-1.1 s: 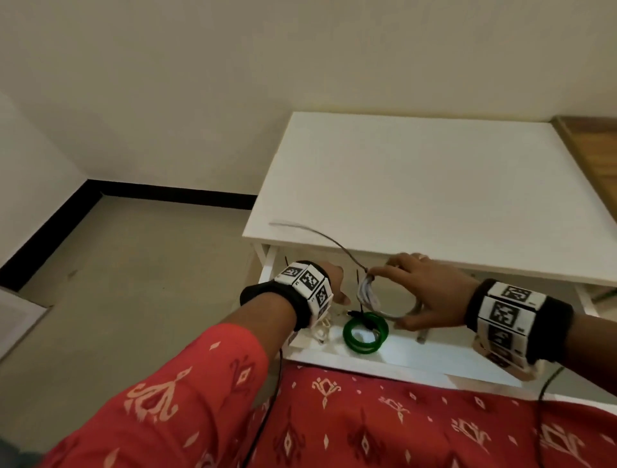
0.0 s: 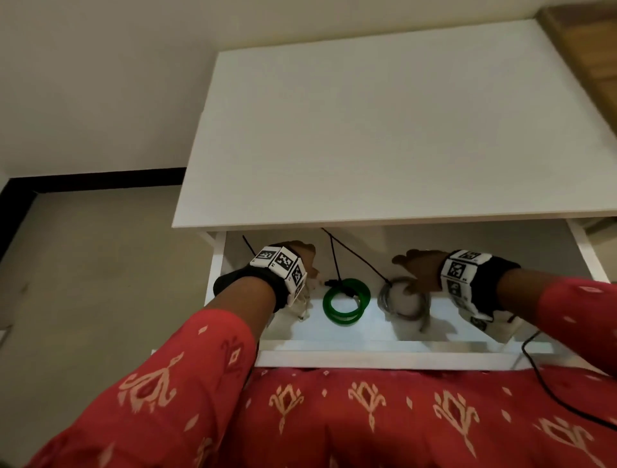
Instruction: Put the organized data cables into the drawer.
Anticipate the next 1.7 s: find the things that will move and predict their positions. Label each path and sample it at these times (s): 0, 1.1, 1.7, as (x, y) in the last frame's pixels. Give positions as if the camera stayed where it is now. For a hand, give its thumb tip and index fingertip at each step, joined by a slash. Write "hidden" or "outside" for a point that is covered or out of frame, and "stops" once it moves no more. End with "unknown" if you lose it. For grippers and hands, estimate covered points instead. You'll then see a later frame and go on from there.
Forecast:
coiled grey cable: (403, 300) (424, 337) hidden
bundled white cable: (300, 300) (283, 329) hidden
white drawer: (405, 343) (441, 327) (405, 277)
left hand: (318, 269)/(305, 252) (267, 357)/(267, 267) (273, 257)/(269, 194)
right hand: (400, 290)/(394, 253) (440, 363)/(429, 284) (430, 264)/(450, 182)

